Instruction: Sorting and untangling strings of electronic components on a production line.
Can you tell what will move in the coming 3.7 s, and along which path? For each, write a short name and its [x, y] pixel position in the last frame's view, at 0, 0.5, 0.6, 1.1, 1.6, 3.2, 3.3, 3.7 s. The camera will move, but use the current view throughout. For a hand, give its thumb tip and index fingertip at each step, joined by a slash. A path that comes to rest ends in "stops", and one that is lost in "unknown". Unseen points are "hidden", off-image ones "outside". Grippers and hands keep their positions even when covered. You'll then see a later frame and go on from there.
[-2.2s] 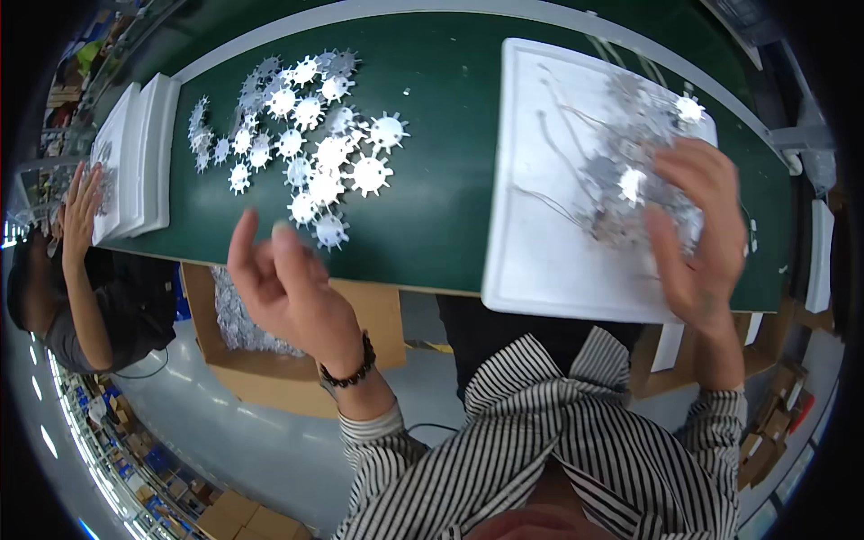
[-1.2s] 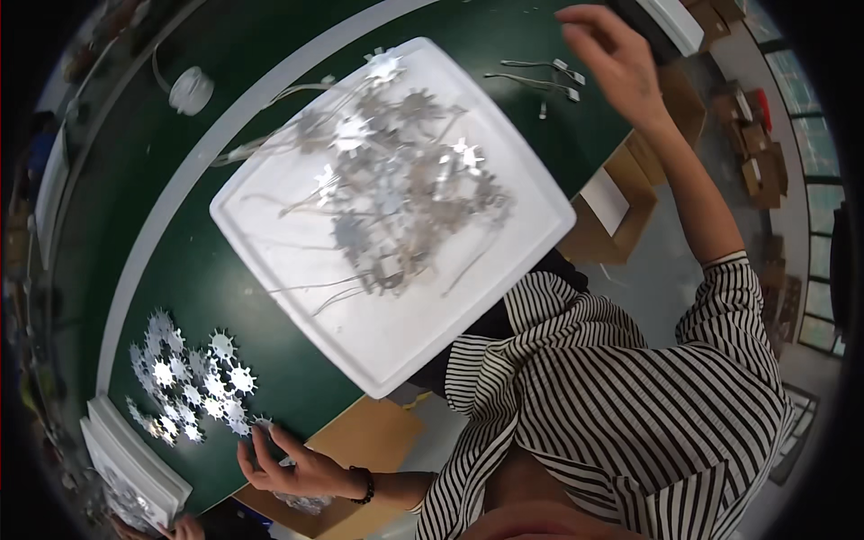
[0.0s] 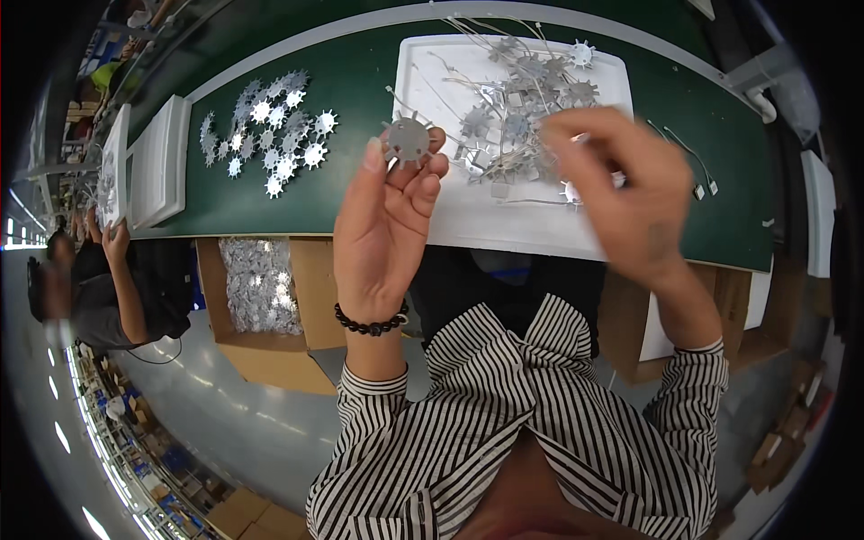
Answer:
spiked round metal plate: [408, 139] [410, 155] [406, 158] [443, 162] [538, 170] hidden hidden hidden
white wire with connector: [574, 139] [431, 168] [419, 168] [473, 170] [521, 162] hidden hidden hidden
left hand: [358, 153]/[406, 128] [371, 170]/[399, 142] [380, 174]/[392, 143] [435, 180]/[434, 158] [455, 136]/[458, 127] outside outside outside/[351, 7]
right hand: [556, 144]/[544, 127] [477, 184]/[459, 179] [471, 184]/[456, 180] [468, 186]/[458, 178] [540, 203]/[546, 167] [690, 174]/[701, 158] [745, 215]/[755, 203] [812, 267]/[794, 266]

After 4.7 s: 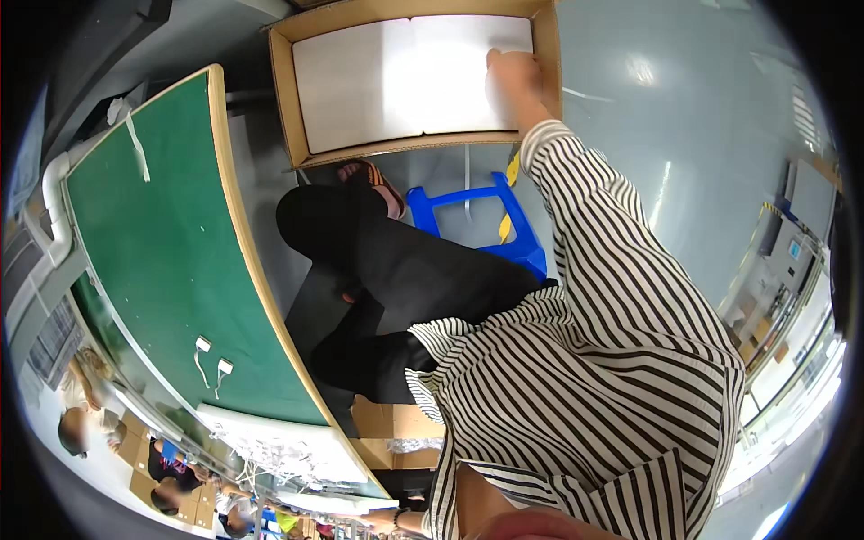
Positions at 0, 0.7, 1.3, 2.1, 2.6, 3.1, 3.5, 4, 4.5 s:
closed white foam box: [475, 76] [501, 65] [458, 109] [302, 494] [394, 475] [390, 518] stops
ribbed white foam trays: [331, 502] [322, 491] [322, 491] [322, 491] [322, 491] [322, 491] [321, 498] outside [389, 506]
white foam tray: hidden hidden [369, 502] [369, 502] [369, 502] [369, 502] [369, 502] [369, 502] [359, 485]
left hand: [305, 362]/[305, 363] [363, 351]/[364, 350] [431, 373]/[429, 372] [387, 533]/[360, 518] [447, 509]/[441, 501] [422, 513]/[417, 501] [344, 495]/[345, 481] [405, 522]/[393, 514] [409, 493]/[403, 490]
right hand: [500, 51]/[529, 60] [540, 35]/[556, 47] [538, 31]/[570, 11] outside [359, 515]/[355, 504] [371, 409]/[358, 404] [382, 415]/[375, 409] [397, 442]/[394, 439] [410, 450]/[412, 449]

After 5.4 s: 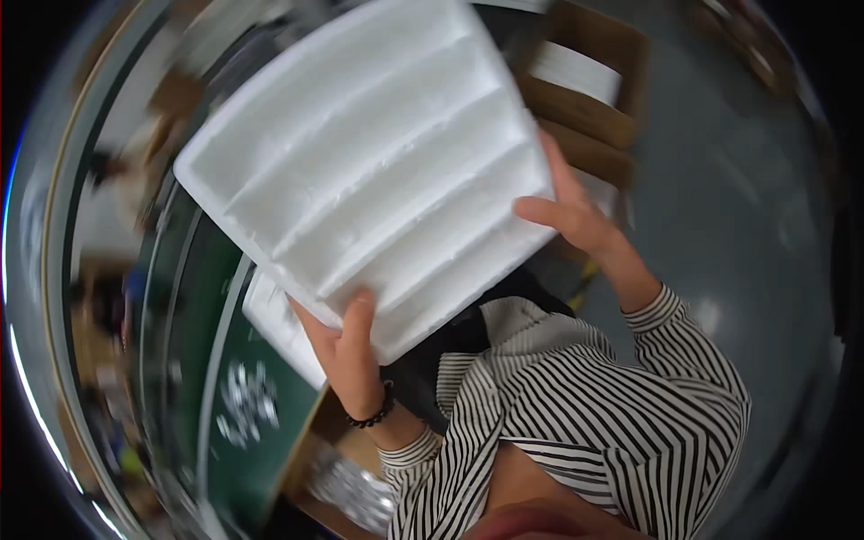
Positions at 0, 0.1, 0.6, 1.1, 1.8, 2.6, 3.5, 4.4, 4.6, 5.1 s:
spiked round metal plate: hidden hidden hidden hidden [225, 414] [225, 414] [225, 414] [226, 396] [201, 404] [247, 341]
white wire with connector: [388, 148] [388, 148] [388, 148] [388, 148] [388, 148] [388, 148] [400, 105] [395, 112] [401, 109] [253, 337]
ribbed white foam trays: [371, 169] [511, 145] [670, 113] [582, 73] [550, 79] hidden hidden hidden hidden hidden
left hand: [370, 300]/[314, 261] [466, 249]/[420, 206] [564, 228]/[541, 206] [511, 251]/[495, 244] [339, 348]/[323, 344] [287, 398]/[262, 407] [244, 419]/[236, 432] [230, 395]/[225, 398] [212, 400]/[210, 402] [266, 349]/[248, 341]
right hand: [531, 211]/[523, 132] [604, 213]/[605, 164] [701, 161]/[699, 161] [608, 85]/[608, 93] [501, 113]/[493, 102] [421, 144]/[413, 139] [442, 114]/[434, 111] [435, 115]/[426, 110] [436, 110]/[427, 106] [300, 315]/[287, 315]

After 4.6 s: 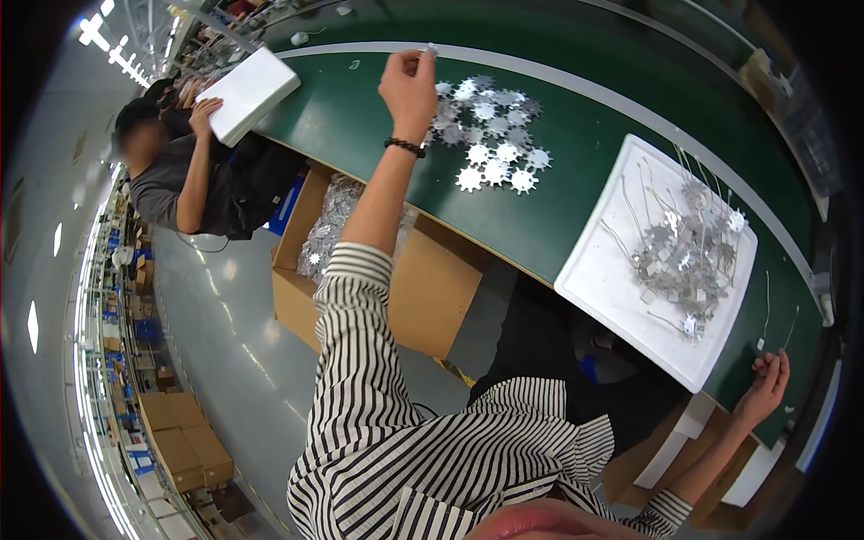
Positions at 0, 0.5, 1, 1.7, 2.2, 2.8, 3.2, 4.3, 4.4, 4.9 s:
spiked round metal plate: [429, 53] [637, 193] [636, 213] [629, 225] [639, 268] [620, 256] [618, 257] [657, 287] [666, 278] hidden
white wire with connector: [788, 335] [678, 248] [650, 256] [654, 261] [651, 285] [625, 244] [629, 270] [642, 264] [643, 259] hidden
white wire with connector: [767, 312] [767, 312] [767, 312] [767, 312] [767, 312] [767, 312] [767, 312] [767, 312] [767, 312] [768, 284]
left hand: [436, 66]/[429, 62] [611, 208]/[606, 164] [612, 235]/[616, 183] [609, 249]/[620, 202] [619, 260]/[633, 228] [581, 235]/[593, 209] [593, 259]/[606, 234] [627, 232]/[628, 203] [628, 211]/[628, 178] [523, 147]/[515, 134]
right hand: [777, 359]/[780, 344] [681, 297]/[687, 282] [654, 293]/[658, 279] [665, 290]/[665, 275] [666, 291]/[663, 280] [640, 267]/[641, 265] [635, 282]/[634, 275] [641, 288]/[656, 269] [660, 276]/[675, 258] [768, 291]/[780, 283]

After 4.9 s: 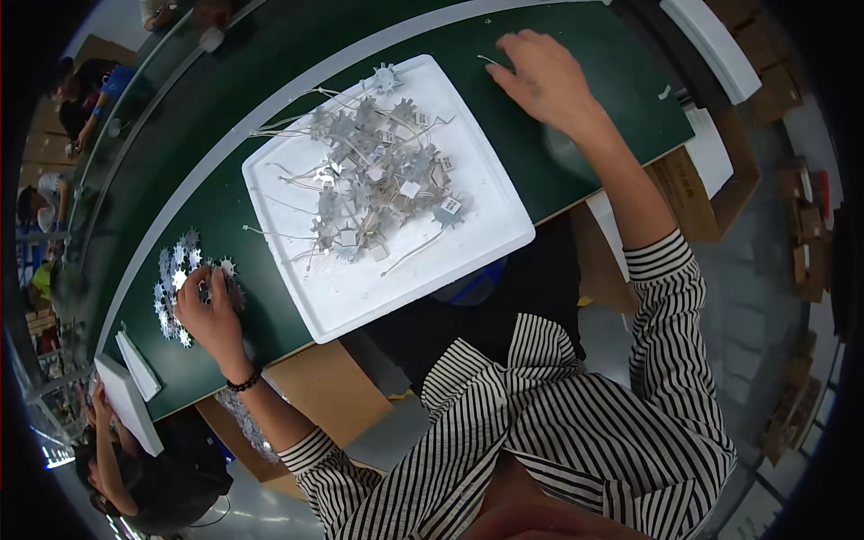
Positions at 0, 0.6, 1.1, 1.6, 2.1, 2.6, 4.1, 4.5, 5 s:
spiked round metal plate: [205, 286] [264, 254] [272, 260] [286, 259] [306, 259] hidden hidden hidden hidden
white wire with connector: [493, 62] [310, 253] [286, 274] [303, 259] [325, 258] hidden hidden hidden hidden
green-handled cutters: hidden hidden hidden hidden hidden hidden hidden [112, 324] [181, 427]
left hand: [219, 271]/[208, 268] [226, 277]/[231, 254] [254, 281]/[248, 262] [282, 276]/[270, 264] [287, 278]/[273, 257] [195, 261]/[182, 251] [227, 362]/[225, 366] [154, 425]/[138, 366] [166, 434]/[169, 416]
right hand: [501, 66]/[502, 45] [342, 246]/[328, 245] [312, 281]/[316, 281] [316, 267]/[319, 268] [320, 285]/[319, 273] [369, 189]/[353, 164] unknown

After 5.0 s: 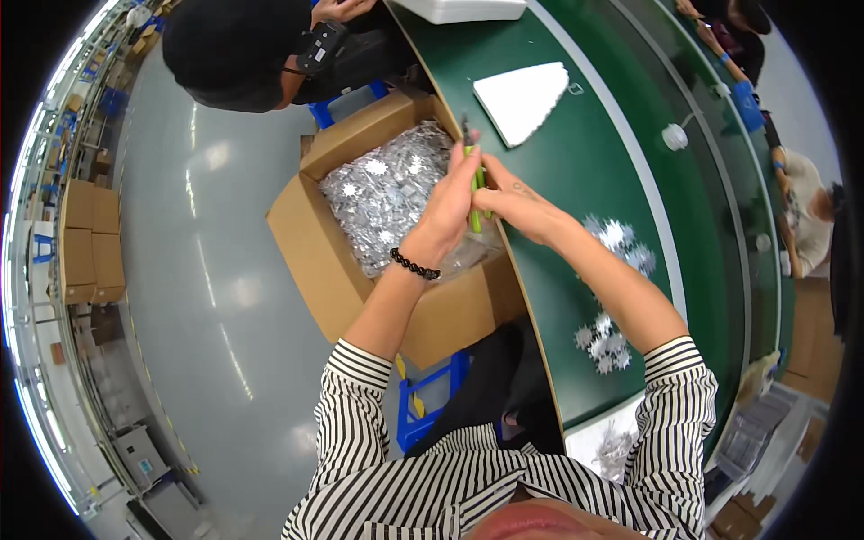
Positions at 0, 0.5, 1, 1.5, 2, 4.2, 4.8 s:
closed white foam box: [462, 8] outside outside outside outside [691, 308] [691, 308]
green-handled cutters: [473, 173] outside outside outside outside hidden hidden
left hand: [468, 144]/[477, 138] outside outside outside outside [583, 225]/[573, 194] [543, 153]/[532, 119]
right hand: [480, 198]/[463, 172] outside outside outside outside outside [457, 508]/[463, 504]

